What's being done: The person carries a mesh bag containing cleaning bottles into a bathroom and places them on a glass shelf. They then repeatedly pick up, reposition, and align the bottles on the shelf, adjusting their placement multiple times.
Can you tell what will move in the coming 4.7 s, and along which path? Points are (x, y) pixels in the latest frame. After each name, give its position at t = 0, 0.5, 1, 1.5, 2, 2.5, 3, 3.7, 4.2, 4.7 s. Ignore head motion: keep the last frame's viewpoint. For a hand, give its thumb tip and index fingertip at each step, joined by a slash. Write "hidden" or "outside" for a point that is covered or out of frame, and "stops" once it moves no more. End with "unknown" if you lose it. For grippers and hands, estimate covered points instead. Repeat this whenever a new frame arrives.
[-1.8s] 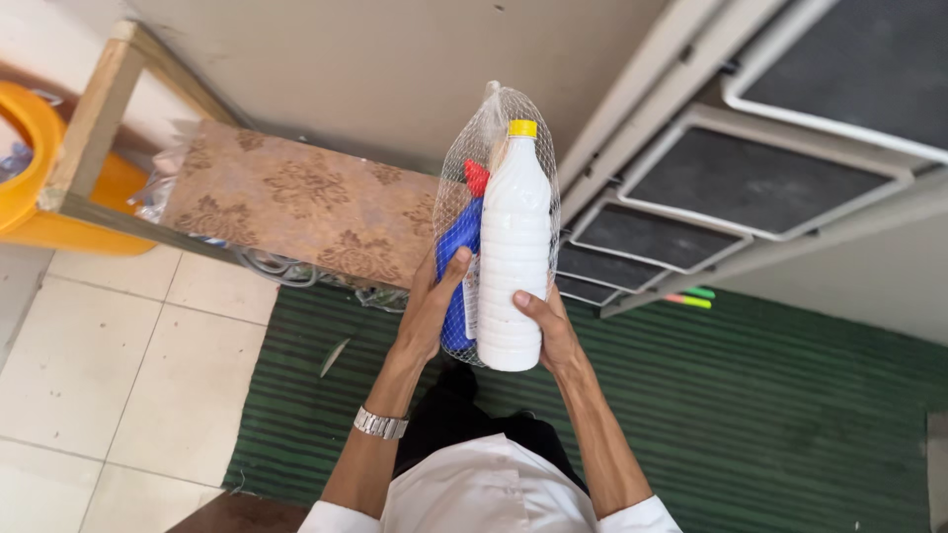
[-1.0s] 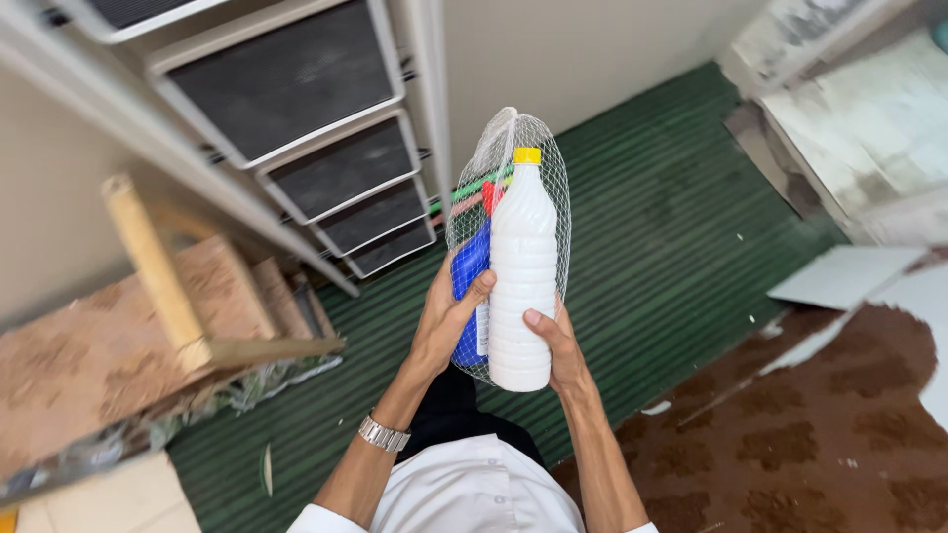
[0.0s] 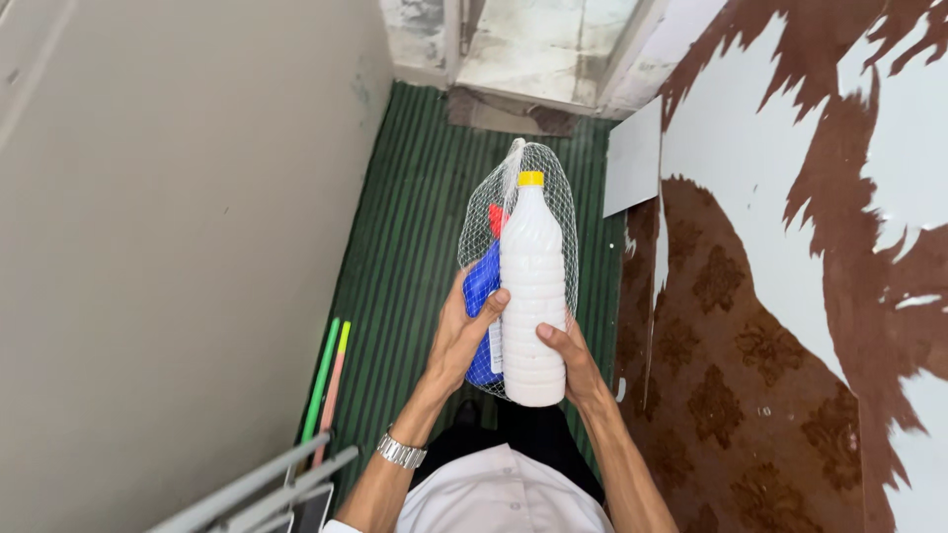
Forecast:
mesh bag of cleaning bottles: (518, 278) (537, 313) (532, 365) (540, 431) (564, 459) (603, 335) (611, 226) (688, 105) (710, 17) outside
left hand: (507, 292)/(493, 262) (529, 331)/(511, 293) (523, 384)/(510, 343) (527, 454)/(520, 403) (556, 482)/(550, 427) (601, 337)/(587, 306) (607, 217)/(595, 204) (689, 88)/(675, 99) (716, 6)/(690, 19) outside
right hand: (542, 330)/(535, 291) (558, 366)/(547, 321) (545, 417)/(540, 372) (550, 484)/(544, 430) (569, 505)/(567, 451) (609, 376)/(602, 341) (617, 259)/(613, 247) (695, 125)/(685, 130) (726, 30)/(714, 44) outside

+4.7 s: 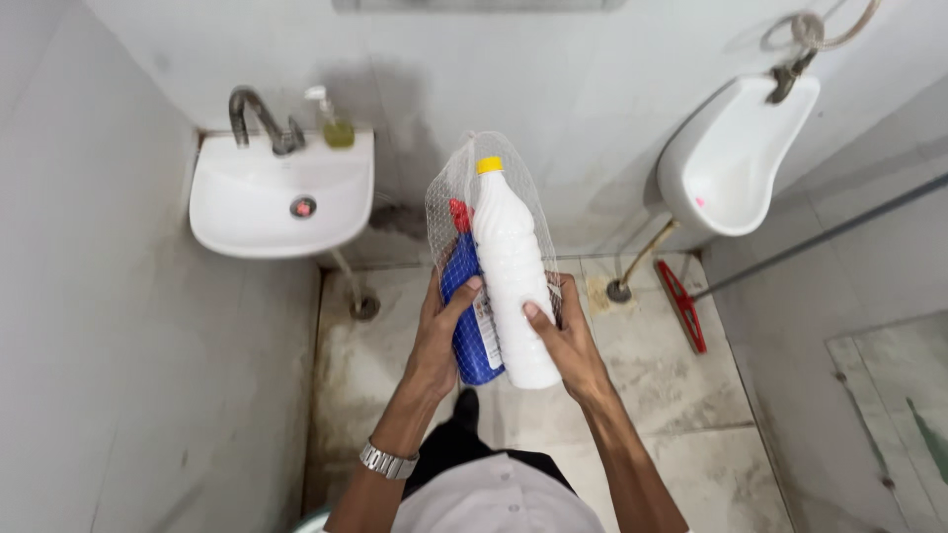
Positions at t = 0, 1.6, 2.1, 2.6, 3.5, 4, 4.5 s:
mesh bag of cleaning bottles: (496, 266) outside outside outside hidden hidden hidden
left hand: (476, 280)/(466, 246) outside unknown
right hand: (524, 302)/(535, 272) outside unknown

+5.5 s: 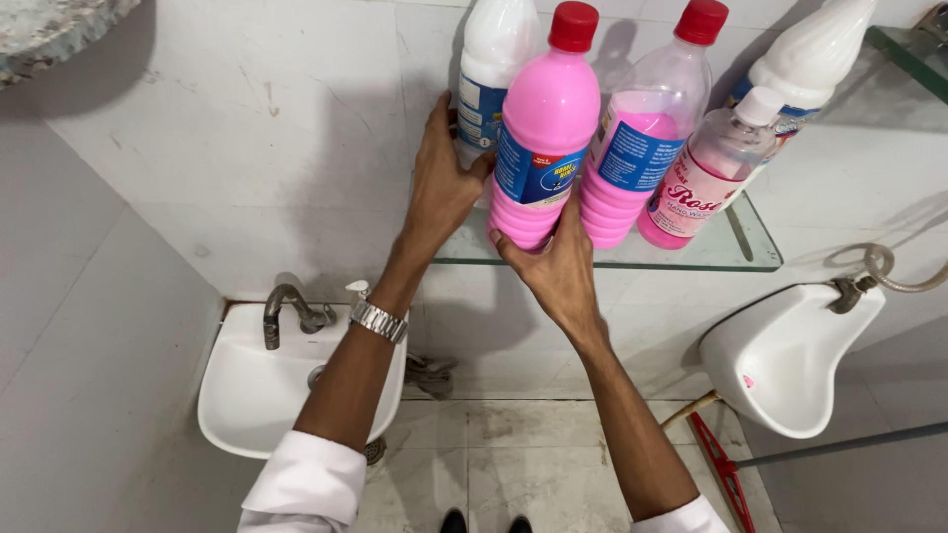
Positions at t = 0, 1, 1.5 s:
white bottle with dark blue label: (486, 89) (421, 122) (401, 198)
full pink bottle with red cap: (544, 141) (544, 148) (522, 138)
left hand: (499, 151)/(445, 88) (472, 152)/(404, 125) (467, 241)/(375, 187)

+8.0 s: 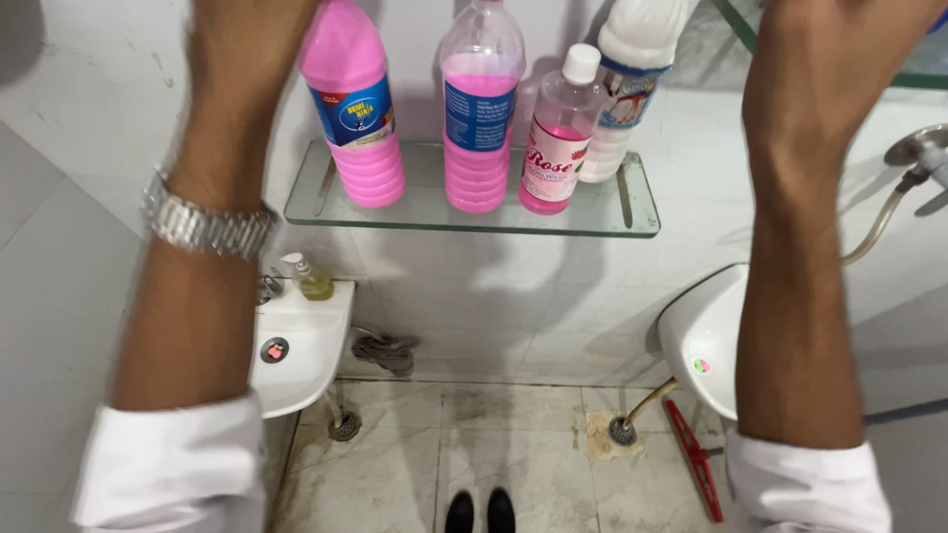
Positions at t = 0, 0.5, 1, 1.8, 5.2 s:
white bottle with picture label: (630, 86) (622, 88) (625, 99) (689, 135) hidden

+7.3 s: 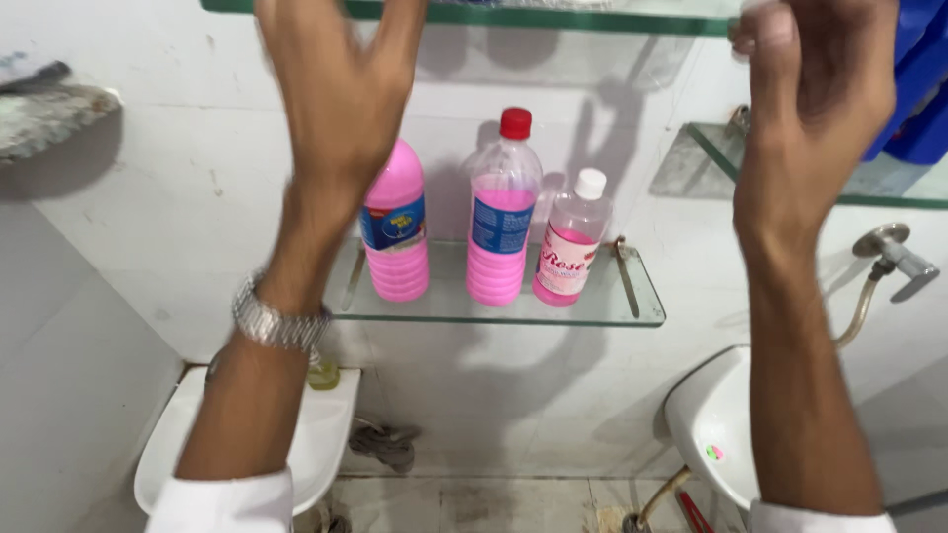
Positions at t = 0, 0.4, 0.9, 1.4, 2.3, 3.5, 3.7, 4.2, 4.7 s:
full pink bottle with red cap: (394, 219) (394, 219) (394, 219) (394, 219) (394, 219) (398, 224) (402, 208) (401, 201) (402, 211)
partly filled pink bottle with red cap: (502, 215) (502, 215) (498, 214) (571, 202) (589, 204) (589, 204) (595, 200) (607, 202) (612, 211)
small Rose hand wash bottle: (570, 243) (570, 243) (603, 256) (652, 283) (521, 254) stops
left hand: (410, 13)/(365, 3) (422, 255)/(392, 211) (509, 285)/(470, 227) (571, 270)/(543, 217) (450, 301)/(452, 274) (431, 292)/(373, 239) (435, 276)/(382, 224) (429, 258)/(380, 206) (427, 263)/(379, 202)
right hand: (751, 45)/(754, 28) (562, 277)/(619, 228) (568, 304)/(602, 280) (610, 333)/(640, 303) (496, 310)/(530, 264) (555, 277)/(614, 242) (551, 255)/(612, 215) (562, 252)/(618, 221) (570, 260)/(612, 228)

